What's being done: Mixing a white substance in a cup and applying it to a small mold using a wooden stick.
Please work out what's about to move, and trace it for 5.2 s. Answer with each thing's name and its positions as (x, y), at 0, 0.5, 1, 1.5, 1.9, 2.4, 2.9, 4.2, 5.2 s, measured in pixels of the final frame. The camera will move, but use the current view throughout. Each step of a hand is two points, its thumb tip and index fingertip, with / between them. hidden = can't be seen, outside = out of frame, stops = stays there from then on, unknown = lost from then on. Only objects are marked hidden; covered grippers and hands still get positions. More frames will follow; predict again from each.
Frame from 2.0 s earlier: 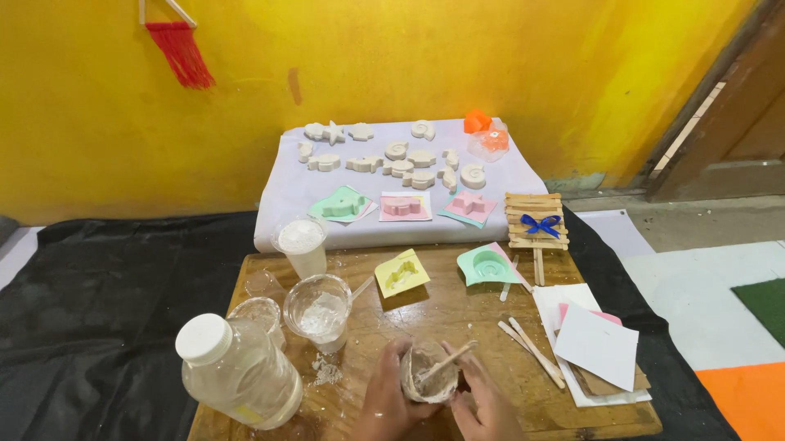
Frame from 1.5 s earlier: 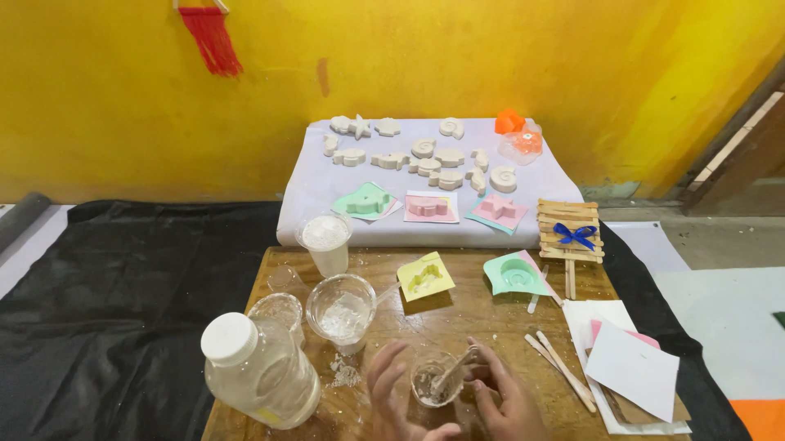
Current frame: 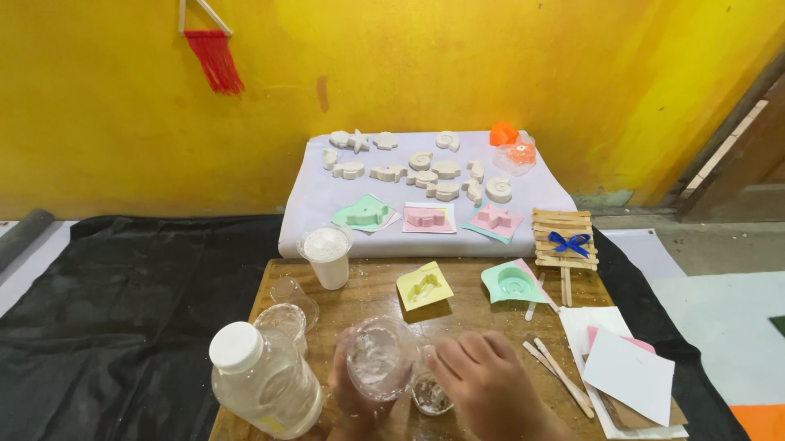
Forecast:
wide clear plastic cup with some white powder: (381, 359) (393, 362) (396, 353) (390, 350) (391, 351) (391, 350) (383, 344) (393, 352) (395, 346)
clear plastic spoon: (415, 353) (416, 357) (415, 362) (415, 346) (422, 341) (427, 343) (454, 353) (421, 349) (416, 348)
left hand: (406, 362)/(350, 336) (416, 361)/(370, 334) (411, 362)/(373, 329) (412, 353)/(368, 324) (412, 353)/(367, 326) (412, 357)/(367, 326) (403, 347)/(359, 320) (404, 347)/(369, 330) (401, 347)/(370, 323)
right hand: (434, 363)/(431, 355) (436, 367)/(438, 361) (434, 357)/(441, 381) (445, 338)/(458, 367) (456, 331)/(466, 361) (463, 331)/(475, 359) (496, 345)/(507, 375) (433, 354)/(446, 355) (440, 344)/(454, 379)

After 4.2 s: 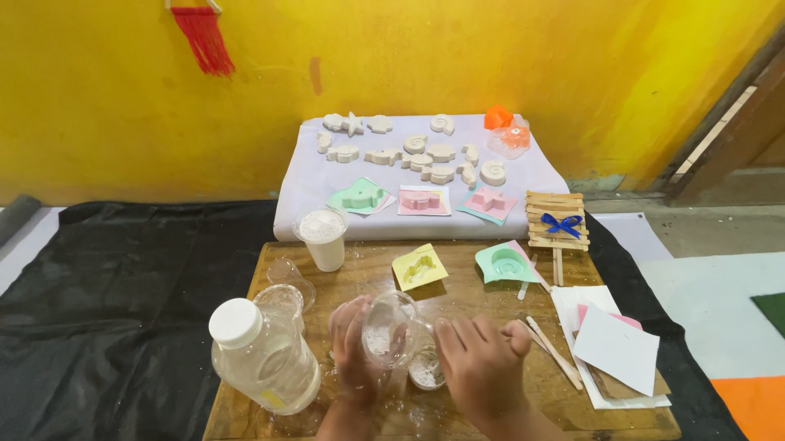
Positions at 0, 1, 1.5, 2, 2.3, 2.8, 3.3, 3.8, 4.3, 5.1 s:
wide clear plastic cup with some white powder: (390, 328) (391, 323) (389, 322) (379, 319) (381, 318) (392, 327) (394, 324) (392, 324) (391, 325) (373, 316)
clear plastic spoon: (417, 325) (412, 325) (420, 322) (462, 351) (457, 362) (424, 328) (408, 335) (413, 328) (421, 327) (447, 324)
left hand: (400, 324)/(366, 307) (397, 325)/(366, 301) (400, 330)/(361, 299) (392, 318)/(352, 297) (394, 321)/(351, 302) (401, 327)/(368, 304) (401, 323)/(372, 303) (405, 334)/(367, 305) (405, 332)/(366, 302) (393, 324)/(342, 297)
right hand: (429, 329)/(441, 330) (435, 321)/(449, 354) (456, 315)/(471, 348) (502, 347)/(509, 374) (495, 350)/(497, 377) (442, 333)/(449, 333) (423, 337)/(433, 364) (444, 322)/(460, 355) (456, 317)/(477, 348) (486, 318)/(505, 352)

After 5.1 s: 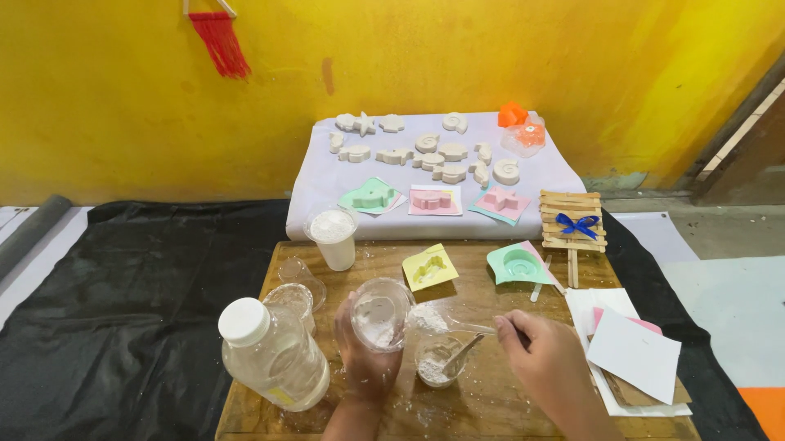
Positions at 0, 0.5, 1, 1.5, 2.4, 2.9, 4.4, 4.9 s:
small clear plastic mixing cup: (438, 361) (438, 361) (438, 361) (438, 361) (443, 370) (448, 387) stops
wide clear plastic cup with some white powder: (381, 316) (369, 309) (370, 313) (358, 303) (362, 327) stops
clear plastic spoon: (457, 325) (463, 355) (401, 309) (391, 295) (391, 295) hidden hidden hidden
clear plastic water bottle: (277, 359) (277, 359) (277, 359) (277, 359) (277, 359) (277, 359) (355, 409) (358, 409)
white bottle cap: (244, 320) (244, 320) (244, 320) (244, 320) (244, 320) (244, 320) (344, 388) (351, 380)
left hand: (403, 324)/(352, 295) (389, 319)/(339, 295) (393, 321)/(344, 293) (388, 311)/(324, 294) (457, 387)/(419, 347) (335, 397)/(228, 414) (392, 433)/(340, 366) (395, 430)/(349, 364)
right hand: (497, 320)/(516, 355) (487, 345)/(500, 371) (421, 309)/(425, 315) (477, 384)/(510, 298) (466, 359)/(461, 345) (479, 376)/(486, 326) (336, 428)/(309, 420) (357, 397)/(323, 397)

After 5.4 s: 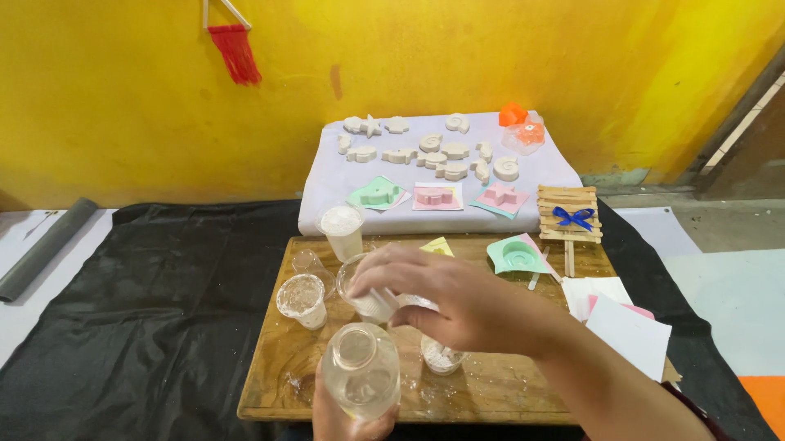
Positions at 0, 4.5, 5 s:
clear plastic water bottle: (361, 371) (402, 391) (396, 387)
white bottle cap: (377, 303) (527, 353) (527, 353)
left hand: (398, 397)/(370, 331) (425, 436)/(378, 356) (400, 413)/(367, 352)

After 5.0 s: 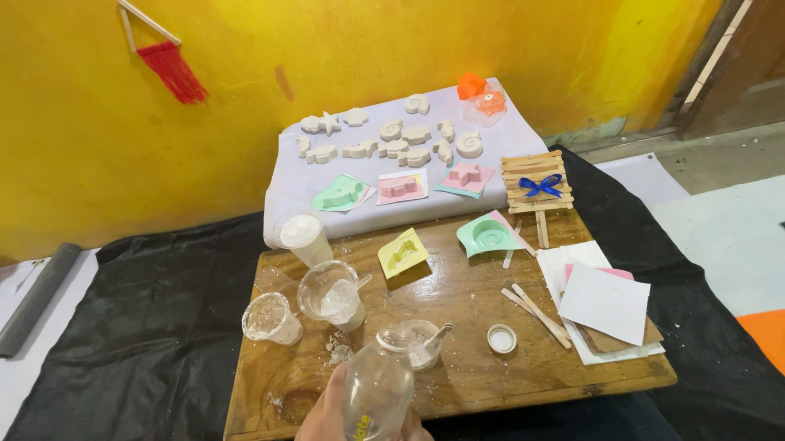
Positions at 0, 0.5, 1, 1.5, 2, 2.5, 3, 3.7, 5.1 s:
clear plastic water bottle: (377, 392) (287, 397) (273, 363) (284, 351) (282, 351) (291, 350) stops
white bottle cap: (502, 338) (502, 338) (502, 338) (502, 338) (515, 314) (237, 321) (248, 324) stops
left hand: (382, 418)/(347, 360) (329, 395)/(247, 361) (317, 378)/(236, 354) (315, 377)/(240, 345) (321, 374)/(238, 359) (337, 369)/(262, 369) (362, 415)/(327, 419) (448, 362)/(421, 325) (444, 370)/(424, 327)

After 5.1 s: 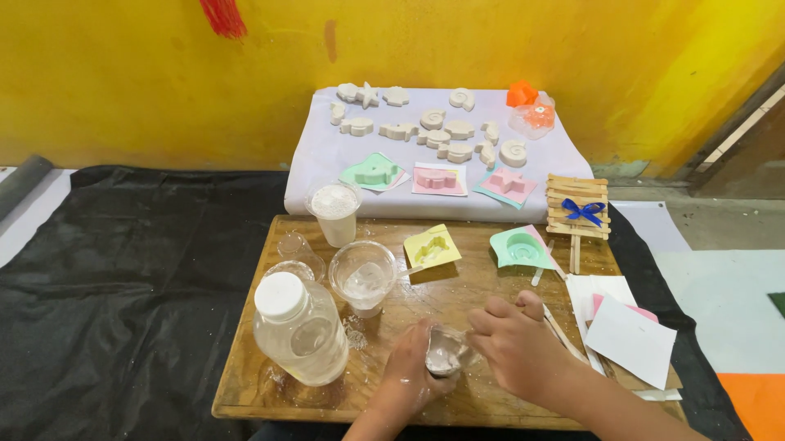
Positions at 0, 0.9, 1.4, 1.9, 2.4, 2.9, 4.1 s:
wooden stirring stick: (461, 350) (449, 339) (444, 355) (441, 345) (452, 353) (440, 345) (457, 348)
right hand: (491, 344)/(482, 350) (489, 349)/(477, 362) (474, 350)/(471, 370) (473, 341)/(462, 354) (493, 353)/(469, 363) (474, 348)/(464, 361) (491, 343)/(490, 364)

